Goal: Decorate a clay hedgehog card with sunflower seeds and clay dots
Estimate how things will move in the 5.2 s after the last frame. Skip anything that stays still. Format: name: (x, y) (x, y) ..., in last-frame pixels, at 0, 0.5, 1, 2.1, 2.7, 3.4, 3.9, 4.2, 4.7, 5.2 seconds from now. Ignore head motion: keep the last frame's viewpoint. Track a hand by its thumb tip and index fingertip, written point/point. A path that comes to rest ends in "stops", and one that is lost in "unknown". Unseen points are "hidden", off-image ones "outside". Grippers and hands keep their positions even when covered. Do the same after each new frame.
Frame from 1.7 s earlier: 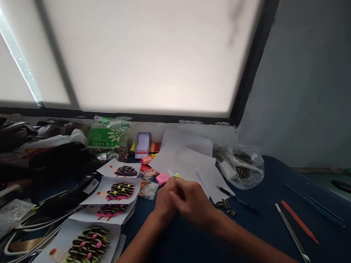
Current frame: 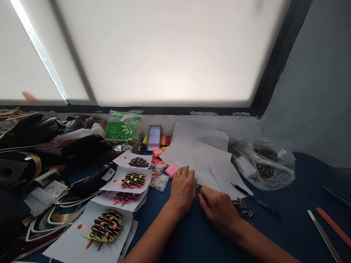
small clear bag of yellow clay: (196, 178) (196, 183) (198, 179) (195, 187) (196, 169) stops
small white paper sheet: (228, 179) (228, 179) (228, 179) (228, 179) (227, 169) (227, 159) (197, 230) (200, 231) (203, 233) (210, 241)
black pen: (256, 200) (256, 200) (256, 200) (256, 200) (256, 200) (256, 200) (256, 200) (256, 200) (252, 204) (250, 219)
left hand: (193, 181)/(195, 175) (191, 182)/(195, 172) (200, 176)/(198, 173) (183, 175)/(189, 168) (203, 189)/(205, 178) (203, 188)/(209, 191) (194, 171)/(197, 173) (199, 193)/(205, 194) (200, 209)/(205, 200) (206, 220)/(209, 205)
right hand: (201, 194)/(204, 204) (207, 190)/(200, 190) (208, 183)/(204, 182) (206, 187)/(202, 179) (220, 181)/(218, 166) (227, 166)/(223, 169) (202, 254)/(197, 254) (224, 217)/(209, 206) (263, 205)/(250, 206) (240, 205)/(222, 203)

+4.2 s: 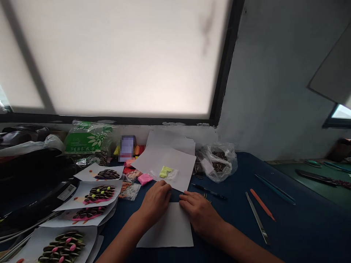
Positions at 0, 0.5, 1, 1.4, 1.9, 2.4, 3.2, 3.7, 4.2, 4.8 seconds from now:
small white paper sheet: (167, 226) (170, 227) (175, 231) (171, 234) stops
black pen: (209, 191) (207, 192) (200, 201) (187, 219) (173, 205) (175, 207) (166, 202) (168, 207) stops
left hand: (169, 192)/(174, 193) (169, 207)/(174, 198) (173, 215)/(177, 202) (149, 216)/(158, 213) (150, 211)/(157, 213) (148, 219)/(155, 215) (143, 235)/(157, 216) (144, 237)/(157, 217) stops
right hand: (188, 208)/(177, 203) (216, 192)/(209, 195) (197, 193)/(185, 196) (174, 213)/(173, 214) (171, 198)/(166, 211) (164, 217)/(160, 219) (159, 212)/(162, 217) (160, 218)/(160, 224) stops

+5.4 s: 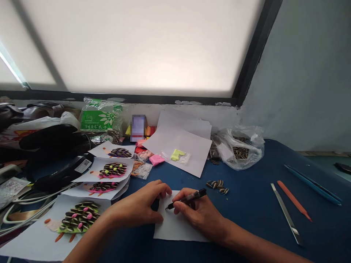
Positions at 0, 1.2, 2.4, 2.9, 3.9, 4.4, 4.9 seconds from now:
black pen: (186, 200) (188, 201) (190, 201) (190, 201) (189, 202) (191, 202) (193, 202)
right hand: (174, 202)/(173, 205) (176, 205)/(174, 208) (177, 204)/(177, 209) (178, 205)/(179, 209) (177, 205)/(177, 210) (179, 205)/(179, 211) (181, 204)/(182, 210)

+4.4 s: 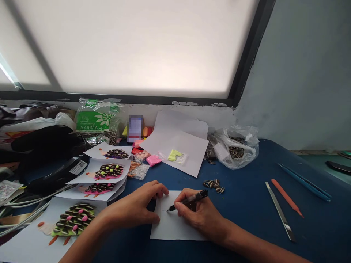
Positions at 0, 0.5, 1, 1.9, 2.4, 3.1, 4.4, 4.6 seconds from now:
black pen: (188, 202) (189, 202) (191, 201) (193, 201) (193, 201) (193, 200) (194, 197) (194, 197)
left hand: (153, 219)/(167, 199) (153, 219)/(167, 199) (153, 219)/(167, 199) (160, 226)/(172, 196) stops
right hand: (175, 204)/(175, 210) (178, 203)/(178, 210) (179, 204)/(180, 209) (181, 204)/(182, 210) (181, 204)/(182, 209) (181, 203)/(181, 210) (181, 198)/(183, 204) (181, 197)/(183, 203)

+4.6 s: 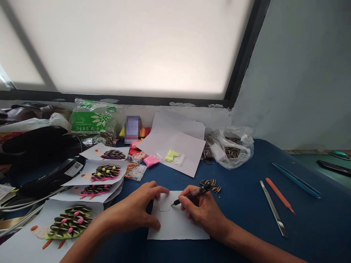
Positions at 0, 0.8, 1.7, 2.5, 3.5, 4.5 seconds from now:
black pen: (191, 197) (192, 198) (194, 198) (197, 197) (206, 201) (219, 211)
left hand: (156, 226)/(170, 196) (176, 233)/(180, 188) (176, 233)/(183, 193) (176, 234)/(182, 192) unknown
right hand: (178, 196)/(181, 203) (179, 197)/(182, 206) (180, 197)/(180, 204) (184, 195)/(187, 205) (194, 195)/(197, 208) (204, 204)/(210, 218)

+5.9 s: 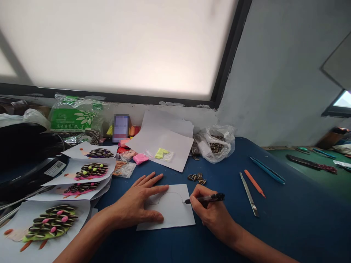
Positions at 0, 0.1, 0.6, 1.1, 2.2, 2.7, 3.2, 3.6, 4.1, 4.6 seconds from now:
black pen: (204, 199) (204, 199) (204, 200) (204, 199) (183, 205) (172, 206) stops
right hand: (190, 195)/(196, 207) (190, 196)/(196, 208) (191, 197)/(197, 208) (190, 195)/(196, 206) (166, 204)/(168, 210) (157, 207)/(157, 209) (155, 206)/(154, 208) (155, 206)/(153, 207) (156, 207)/(153, 211) (157, 206)/(156, 210)

